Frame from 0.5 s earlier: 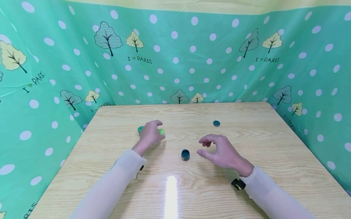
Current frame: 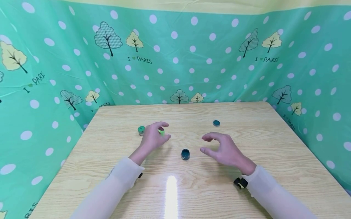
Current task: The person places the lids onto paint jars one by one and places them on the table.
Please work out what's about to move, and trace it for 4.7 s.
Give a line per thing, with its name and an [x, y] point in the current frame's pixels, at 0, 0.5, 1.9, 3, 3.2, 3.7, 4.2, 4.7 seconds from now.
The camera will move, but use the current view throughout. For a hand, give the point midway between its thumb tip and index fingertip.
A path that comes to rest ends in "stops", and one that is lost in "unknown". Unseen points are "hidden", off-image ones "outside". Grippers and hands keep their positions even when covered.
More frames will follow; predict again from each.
left hand: [167, 131] [175, 144] [185, 157] [184, 155] [184, 156] [183, 157] stops
right hand: [200, 145] [202, 144] [204, 145] [206, 139] [209, 136] [212, 129] [214, 123] [215, 122]

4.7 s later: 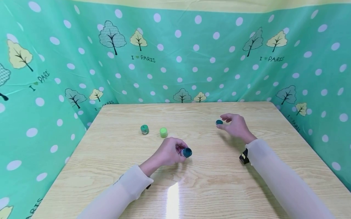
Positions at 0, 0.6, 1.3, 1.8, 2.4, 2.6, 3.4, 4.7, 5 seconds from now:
dark teal jar lid: [219, 122] [220, 122] [219, 122] [218, 121] [217, 122] [216, 123] [212, 128] [204, 139] [202, 141]
right hand: [218, 121] [220, 122] [218, 123] [217, 123] [215, 124] [215, 125] [210, 130] [201, 142] [200, 144]

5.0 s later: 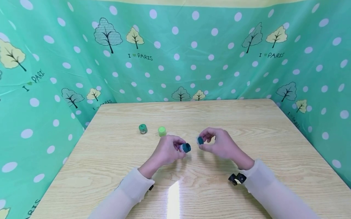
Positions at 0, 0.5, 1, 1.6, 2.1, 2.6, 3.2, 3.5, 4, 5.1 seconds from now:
dark teal jar lid: [200, 141] [197, 144] [194, 145] [192, 146] stops
right hand: [198, 143] [195, 147] [192, 148] [191, 149] [190, 150] stops

